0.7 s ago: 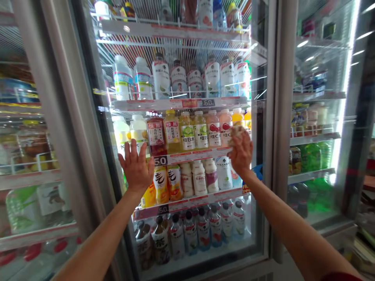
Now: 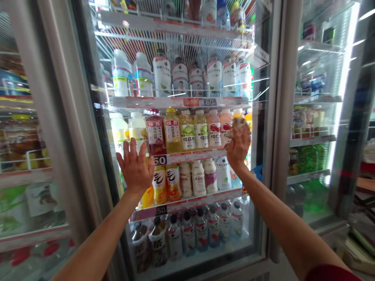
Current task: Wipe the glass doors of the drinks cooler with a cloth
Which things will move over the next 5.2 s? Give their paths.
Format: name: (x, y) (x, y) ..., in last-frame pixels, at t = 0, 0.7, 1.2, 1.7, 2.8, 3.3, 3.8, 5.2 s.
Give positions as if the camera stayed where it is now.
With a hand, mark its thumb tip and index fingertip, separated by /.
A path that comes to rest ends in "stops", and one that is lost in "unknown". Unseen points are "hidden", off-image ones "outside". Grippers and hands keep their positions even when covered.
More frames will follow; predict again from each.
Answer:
small beige cleaning cloth: (238, 127) (192, 129) (187, 128) (165, 122) (133, 160) (185, 132) (218, 137) (223, 134)
right hand: (234, 141)/(235, 128) (200, 144)/(190, 134) (192, 144)/(183, 132) (171, 141)/(162, 129) (150, 164)/(134, 161) (196, 143)/(184, 135) (225, 148)/(218, 138) (221, 149)/(220, 135)

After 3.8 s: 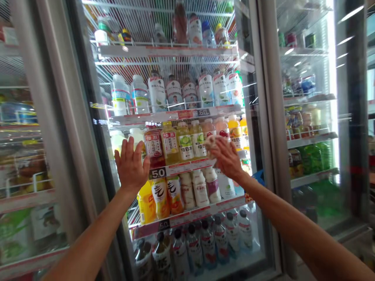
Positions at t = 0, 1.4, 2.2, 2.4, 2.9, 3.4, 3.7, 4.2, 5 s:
small beige cleaning cloth: (213, 145) (217, 142) (213, 151) (247, 145) (237, 142) (184, 146) (134, 141) (137, 138) (122, 144)
left hand: (149, 157)/(143, 141) (149, 159)/(142, 143) (154, 167)/(150, 152) (155, 167)/(150, 152) (154, 167)/(150, 153) (195, 159)/(193, 145) (145, 147)/(145, 137) (150, 145)/(148, 132) (145, 154)/(142, 140)
right hand: (221, 156)/(213, 147) (217, 158)/(214, 144) (218, 165)/(210, 156) (238, 157)/(240, 144) (230, 155)/(229, 142) (198, 159)/(198, 141) (206, 147)/(205, 133) (207, 149)/(206, 136) (207, 150)/(206, 136)

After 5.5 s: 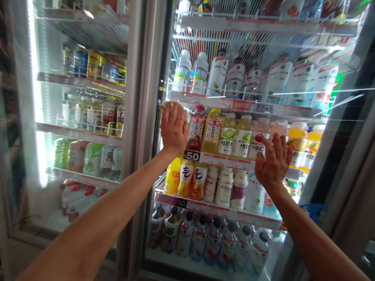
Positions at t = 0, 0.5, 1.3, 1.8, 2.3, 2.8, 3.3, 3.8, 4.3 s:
small beige cleaning cloth: (172, 112) (173, 115) (222, 176) (221, 174) (219, 168) (213, 153) (239, 156) (241, 150) (247, 149)
left hand: (188, 127)/(189, 114) (188, 129)/(185, 112) (212, 183)/(226, 180) (210, 184)/(223, 182) (209, 178)/(223, 175) (204, 164)/(217, 158) (229, 167)/(245, 162) (231, 161)/(246, 157) (242, 164)/(254, 157)

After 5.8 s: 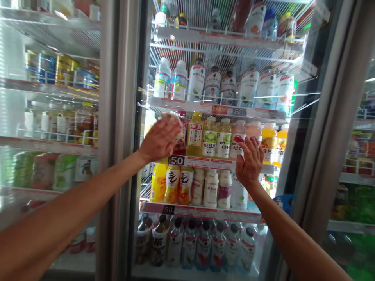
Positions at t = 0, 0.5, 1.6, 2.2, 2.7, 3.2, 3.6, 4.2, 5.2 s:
small beige cleaning cloth: (173, 125) (179, 138) (187, 137) (259, 134) (260, 116) (289, 137) (255, 188) (262, 215) (230, 211)
left hand: (175, 143)/(180, 129) (175, 155)/(184, 143) (174, 168)/(168, 148) (173, 164)/(172, 146) (173, 163)/(172, 146) unknown
right hand: (240, 156)/(240, 143) (240, 155)/(239, 143) (173, 151)/(175, 135) (245, 148)/(255, 134) (247, 130)/(254, 115) (267, 146)/(275, 132) (242, 194)/(249, 182) (243, 215)/(251, 205) (223, 226)/(222, 213)

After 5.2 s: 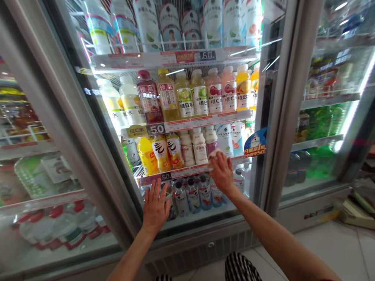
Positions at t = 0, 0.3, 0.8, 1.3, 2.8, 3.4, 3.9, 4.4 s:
small beige cleaning cloth: (216, 158) (237, 179) (253, 170) (200, 172) (140, 161) (165, 193) (191, 178) (202, 172)
left hand: (167, 198)/(168, 184) (175, 201)/(177, 187) (176, 195)/(176, 181) (164, 197)/(161, 183) (124, 197)/(112, 182) (147, 198)/(144, 182) (171, 191)/(173, 175) (178, 183)/(180, 168)
right hand: (213, 171)/(210, 161) (230, 186)/(233, 176) (244, 173)/(253, 163) (203, 181)/(197, 173) (146, 181)/(131, 174) (175, 198)/(163, 195) (194, 185)/(185, 177) (201, 180)/(195, 172)

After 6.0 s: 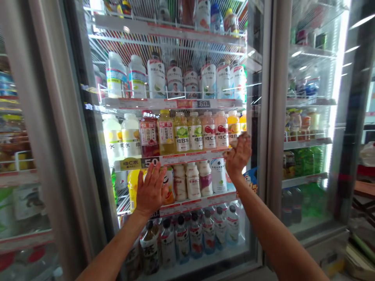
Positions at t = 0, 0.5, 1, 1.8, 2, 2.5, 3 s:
small beige cleaning cloth: (240, 143) (212, 121) (176, 97) (234, 97) (184, 92) (164, 95) (206, 92)
left hand: (168, 183)/(167, 169) (142, 155)/(134, 137) (134, 140)/(126, 121) (130, 135)/(122, 115) (131, 135)/(124, 117) (102, 130)/(93, 107) (108, 129)/(103, 112)
right hand: (231, 152)/(238, 139) (203, 139)/(205, 122) (175, 119)/(170, 99) (220, 107)/(225, 93) (182, 110)/(181, 91) (161, 113)/(160, 93) (193, 108)/(198, 89)

